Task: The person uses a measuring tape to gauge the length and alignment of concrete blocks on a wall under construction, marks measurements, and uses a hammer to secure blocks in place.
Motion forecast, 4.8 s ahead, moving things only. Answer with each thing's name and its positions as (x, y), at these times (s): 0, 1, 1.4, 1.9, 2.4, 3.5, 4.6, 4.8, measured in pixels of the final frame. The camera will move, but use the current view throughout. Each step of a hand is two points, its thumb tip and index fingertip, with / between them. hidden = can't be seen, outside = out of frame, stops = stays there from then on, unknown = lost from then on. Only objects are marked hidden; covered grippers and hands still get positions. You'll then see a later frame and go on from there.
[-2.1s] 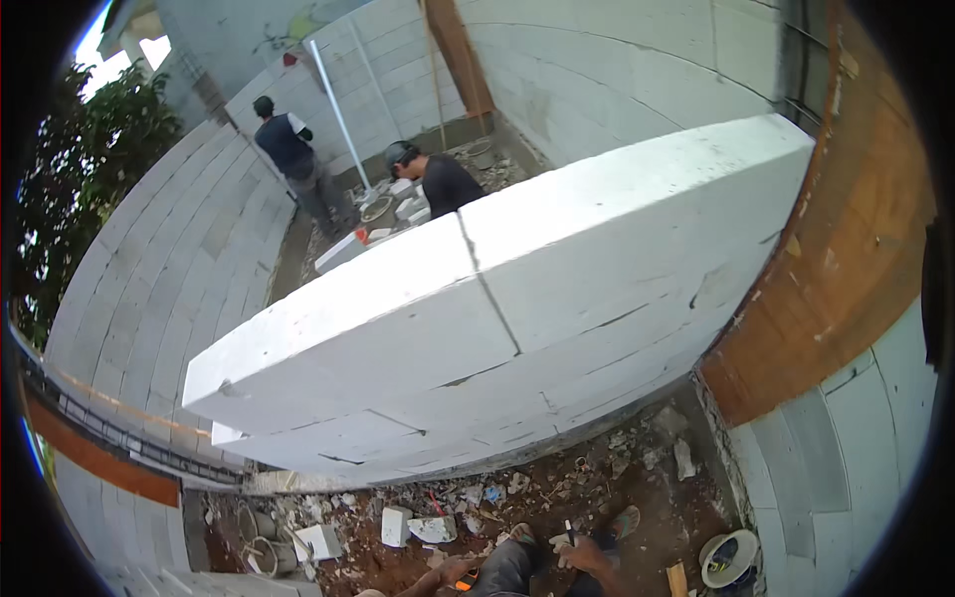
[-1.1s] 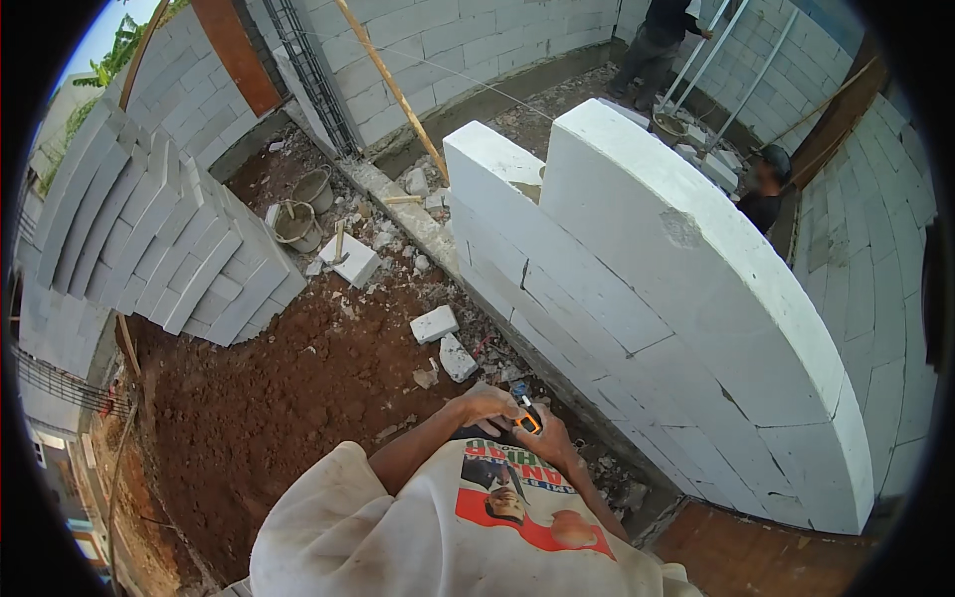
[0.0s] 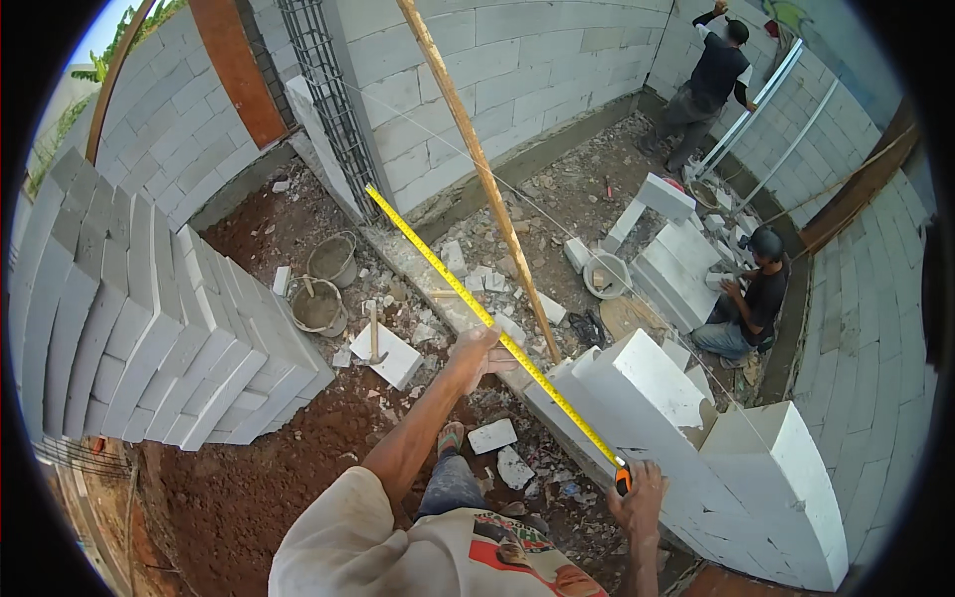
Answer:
orange and black tape measure with yellow blade: (622, 479) (706, 534) (705, 510) (711, 498) stops
left hand: (498, 327)/(509, 333) (483, 254)/(488, 258) (509, 255)/(515, 262) (508, 257)/(510, 262) (505, 253)/(507, 261) (503, 256)/(506, 260) stops
right hand: (613, 492)/(630, 467) (711, 534)/(721, 514) (709, 513)/(723, 492) (711, 502)/(724, 484) stops

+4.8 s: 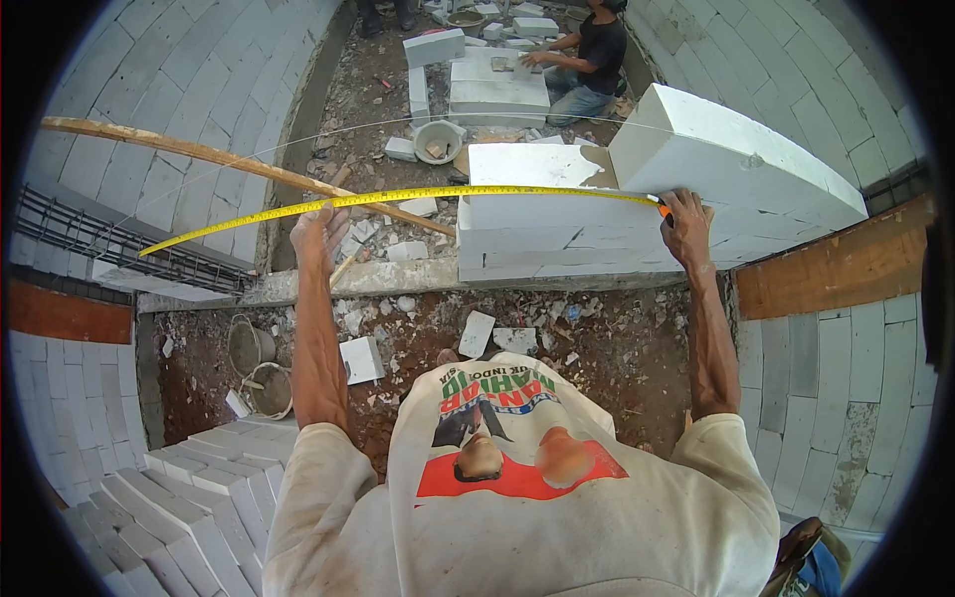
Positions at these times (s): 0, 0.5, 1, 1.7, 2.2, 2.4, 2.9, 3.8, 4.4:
left hand: (327, 205)/(329, 204) (373, 201)/(370, 200) stops

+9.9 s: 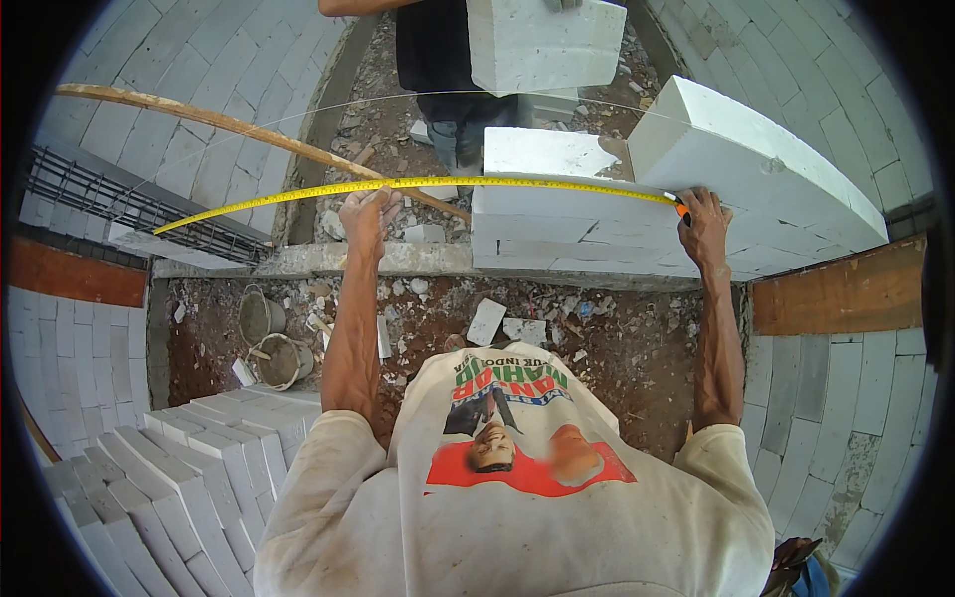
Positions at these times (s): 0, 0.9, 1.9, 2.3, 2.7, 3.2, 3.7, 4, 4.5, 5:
orange and black tape measure with yellow blade: (683, 212) (684, 211) (672, 230) (549, 317) (448, 366) (437, 396) (447, 382) (463, 370) (470, 363) (443, 372)
black marker pen with white cap: (673, 197) (669, 197) (656, 216) (551, 321) (549, 292) (555, 259) (506, 311) (501, 312) (503, 313) (599, 245)
left hand: (386, 188)/(382, 188) (381, 189)/(378, 187) (364, 199)/(367, 194) (419, 290)/(431, 287) (423, 344)/(438, 342) (424, 368)/(437, 376) (438, 348)/(447, 363) (458, 340)/(466, 357) (470, 336)/(480, 351) (443, 345)/(453, 364)
right hand: (692, 220)/(684, 194) (688, 221)/(679, 196) (675, 239)/(666, 217) (549, 332)/(549, 302) (532, 281)/(518, 295) (548, 253)/(538, 257) (504, 298)/(500, 328) (496, 311)/(492, 322) (491, 318)/(492, 328) (585, 243)/(581, 249)

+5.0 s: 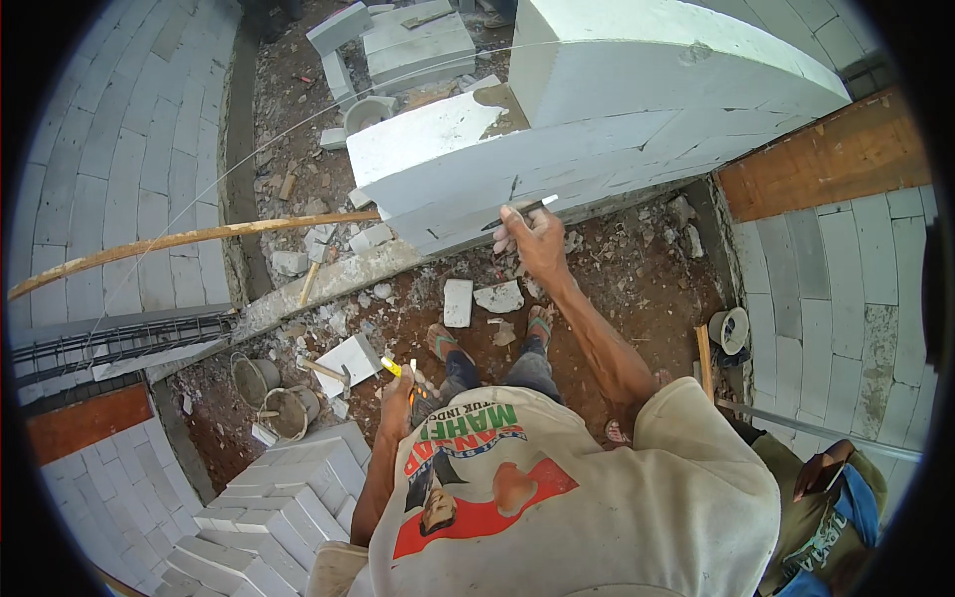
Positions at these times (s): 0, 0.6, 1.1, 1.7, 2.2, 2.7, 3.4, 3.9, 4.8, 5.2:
orange and black tape measure with yellow blade: (415, 391) (419, 420) (420, 418) (425, 423) (441, 380) (477, 342) (486, 328) (488, 346) (384, 228) (385, 196)
black marker pen with white cap: (519, 212) (453, 203) (450, 201) (455, 221) (464, 323) (531, 272) (526, 307) (540, 298) (663, 188) (623, 300)
left hand: (405, 366)/(421, 379) (401, 392)/(418, 405) (403, 391)/(420, 404) (407, 395)/(423, 407) (432, 353)/(445, 366) (483, 301)/(490, 317) (510, 306)/(496, 320) (509, 330)/(498, 344) (398, 234)/(403, 207) (397, 202)/(407, 176)
right hand: (501, 216)/(501, 222) (449, 211)/(436, 189) (446, 207)/(433, 186) (454, 225)/(445, 207) (451, 328)/(447, 332) (525, 285)/(521, 273) (545, 310)/(532, 298) (533, 310)/(529, 304) (664, 165)/(654, 171) (616, 284)/(609, 289)

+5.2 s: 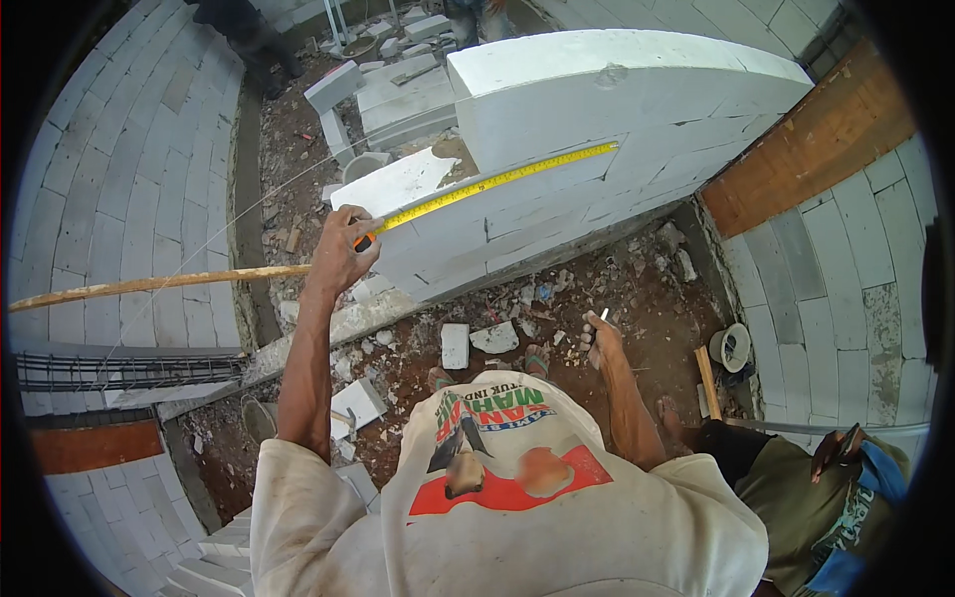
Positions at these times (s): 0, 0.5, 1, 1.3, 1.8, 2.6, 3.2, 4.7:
orange and black tape measure with yellow blade: (363, 242) (377, 233) (379, 232) (373, 236) (379, 237) (365, 230) stops
black marker pen with white cap: (600, 325) (576, 243) (560, 191) (564, 188) (575, 183) (592, 202) (649, 166) (687, 19)
left hand: (373, 246)/(380, 224) (386, 238)/(392, 216) (391, 236)/(395, 215) (384, 241)/(385, 220) (387, 237)/(390, 217) (376, 238)/(382, 216) stops
right hand: (591, 311)/(585, 316) (565, 230)/(557, 236) (550, 157)/(553, 169) (556, 157)/(557, 165) (570, 153)/(569, 162) (613, 194)/(594, 191) (655, 163)/(648, 162) (671, 19)/(667, 27)

